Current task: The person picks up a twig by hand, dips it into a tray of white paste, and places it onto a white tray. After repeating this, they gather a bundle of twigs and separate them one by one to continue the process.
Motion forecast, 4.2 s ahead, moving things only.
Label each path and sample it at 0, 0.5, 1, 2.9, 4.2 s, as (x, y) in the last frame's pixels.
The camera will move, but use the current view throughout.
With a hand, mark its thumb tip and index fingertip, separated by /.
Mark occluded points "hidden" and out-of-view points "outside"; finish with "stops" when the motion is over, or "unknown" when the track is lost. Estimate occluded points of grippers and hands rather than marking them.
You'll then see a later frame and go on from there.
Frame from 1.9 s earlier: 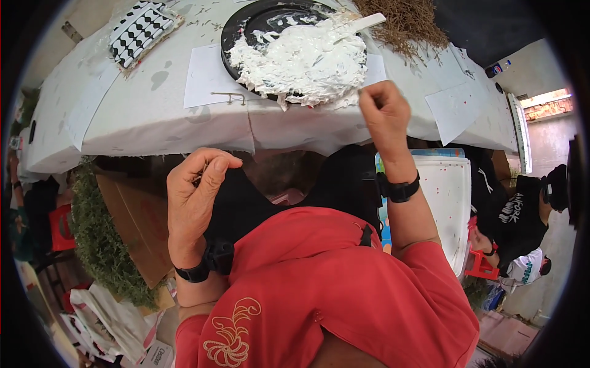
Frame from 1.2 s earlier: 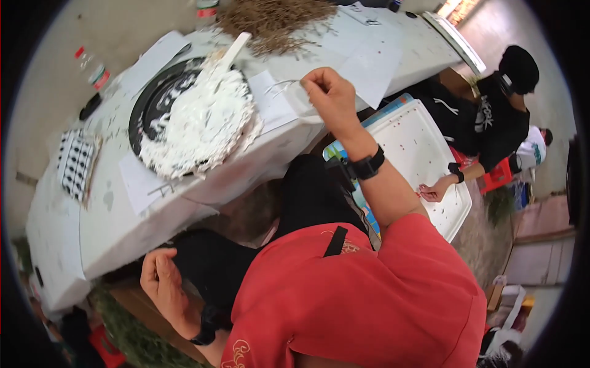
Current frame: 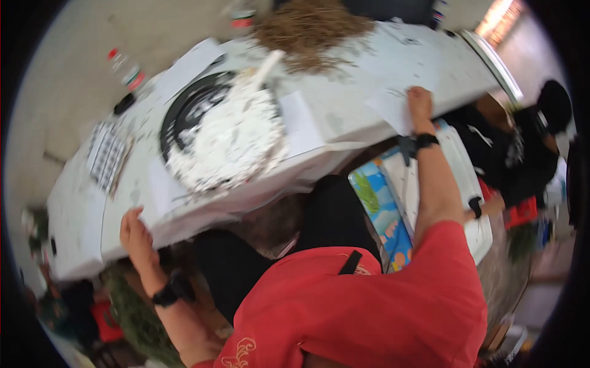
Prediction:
paste-covered wooden spatula: (265, 70) (265, 70) (263, 75) (262, 72) (243, 116)
left hand: (131, 212)/(139, 210) (137, 201)/(147, 200) (136, 192)/(148, 192) unknown
right hand: (407, 89)/(409, 88) (305, 48)/(306, 41) (279, 46)/(279, 40) (286, 40)/(282, 40) (271, 80)/(266, 81)

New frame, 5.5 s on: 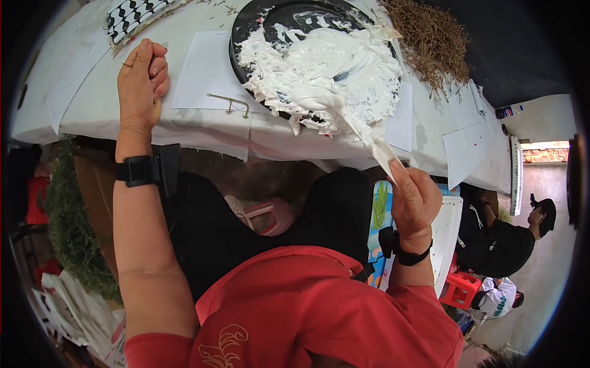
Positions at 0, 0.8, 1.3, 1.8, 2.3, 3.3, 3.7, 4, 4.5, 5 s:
paste-covered wooden spatula: (369, 138) (405, 95) (380, 98) (379, 99) (401, 114) (413, 132) (415, 128) (410, 123) (428, 110) (423, 114)
small bundle of twigs: (130, 65) (129, 68) (129, 69) (131, 65) (129, 66) (124, 70) (137, 71) (143, 64) (153, 68) (151, 67)
left hand: (148, 41)/(162, 53) (147, 42)/(162, 54) (148, 43)/(162, 55) (149, 40)/(165, 50) (146, 40)/(162, 52) (138, 43)/(156, 53) (152, 45)/(166, 56) (156, 46)/(169, 57) (157, 49)/(171, 60) unknown
right hand: (395, 176)/(394, 160) (450, 98)/(445, 110) (415, 96)/(411, 109) (422, 105)/(414, 111) (433, 125)/(422, 125) (435, 172)/(438, 160) (449, 157)/(439, 154) (449, 150)/(439, 147) (461, 145)/(451, 143) (454, 124)/(446, 126)

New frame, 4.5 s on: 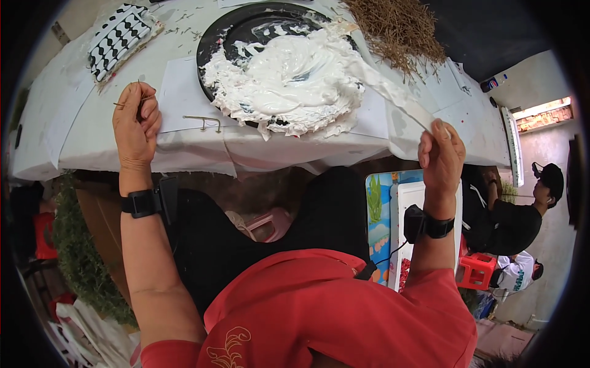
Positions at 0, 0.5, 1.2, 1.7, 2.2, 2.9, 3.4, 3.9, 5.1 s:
paste-covered wooden spatula: (396, 95) (390, 98) (340, 68) (400, 91) (397, 118) (382, 122) (366, 128) (357, 131) (356, 43)
right hand: (437, 122)/(427, 122) (424, 102)/(417, 106) (377, 60)/(376, 70) (442, 120)/(432, 116) (427, 153)/(425, 140) (411, 157)/(406, 145) (407, 164)/(403, 151) (404, 159)/(399, 147) (394, 44)/(399, 37)

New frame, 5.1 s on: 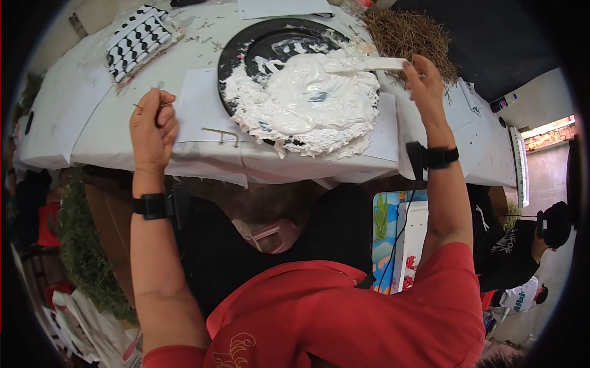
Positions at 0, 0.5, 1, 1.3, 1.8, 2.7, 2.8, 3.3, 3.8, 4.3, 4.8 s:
small bundle of twigs: (147, 106) (182, 183) (242, 226) (255, 221) (272, 213) (252, 202) (251, 205) (245, 203) (208, 204) (158, 205) (154, 203)
thin branched twig: hidden hidden hidden hidden (285, 209) (338, 117) (338, 117) (346, 115) (362, 108) (360, 89) (339, 118)
left hand: (156, 91)/(171, 98) (169, 159)/(188, 162) (216, 197)/(234, 201) (234, 194)/(254, 200) (258, 197)/(281, 210) (248, 194)/(256, 206) (248, 194)/(256, 206) (247, 197)/(260, 193) (206, 199)/(219, 185) (158, 209)/(168, 204) (153, 210)/(166, 205)
right hand: (407, 66)/(413, 58) (351, 211)/(349, 208) (276, 237)/(277, 228) (270, 228)/(269, 219) (310, 212)/(302, 206) (363, 136)/(362, 133) (366, 132)/(365, 128) (375, 136)/(366, 126) (386, 132)/(383, 126) (383, 125)/(386, 120) (365, 125)/(369, 129)

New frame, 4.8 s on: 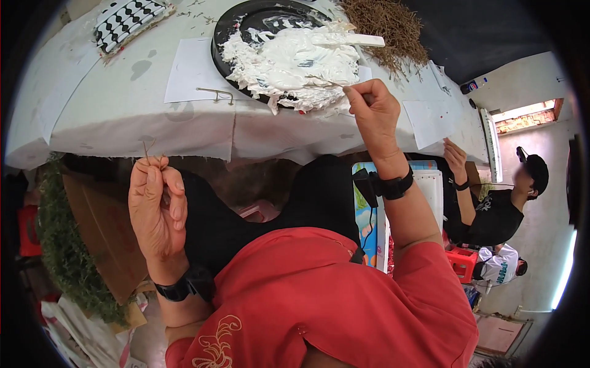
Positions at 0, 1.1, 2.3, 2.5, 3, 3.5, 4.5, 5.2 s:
small bundle of twigs: (148, 159) (151, 163) (125, 160) (126, 157) (127, 150) (123, 146) (111, 150) hidden
thin branched twig: (325, 83) (359, 59) (329, 74) (334, 77) (363, 32) (341, 68) (430, 91) (461, 120)
left hand: (147, 166)/(162, 160) (151, 172)/(164, 165) (129, 171)/(142, 164) unknown
right hand: (349, 89)/(354, 92) (374, 77)/(379, 78) (349, 95)/(345, 91) (345, 99)/(340, 96) (383, 59)/(384, 57) (351, 73)/(352, 75) (429, 101)/(428, 101) (377, 119)/(377, 110)

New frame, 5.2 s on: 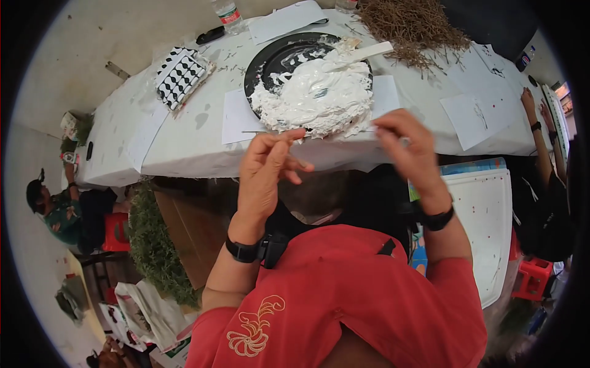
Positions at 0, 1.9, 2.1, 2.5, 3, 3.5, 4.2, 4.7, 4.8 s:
thin branched twig: hidden (341, 105) (341, 84) (351, 95) (349, 93) (328, 111) (351, 95) (356, 80) (346, 104)
right hand: (386, 134)/(383, 125) (360, 109)/(357, 109) (359, 86)/(357, 84) (367, 97)/(368, 102) (365, 90)/(365, 87) (353, 117)/(346, 114) (364, 104)/(367, 103) (370, 93)/(371, 92) (366, 104)/(363, 104)

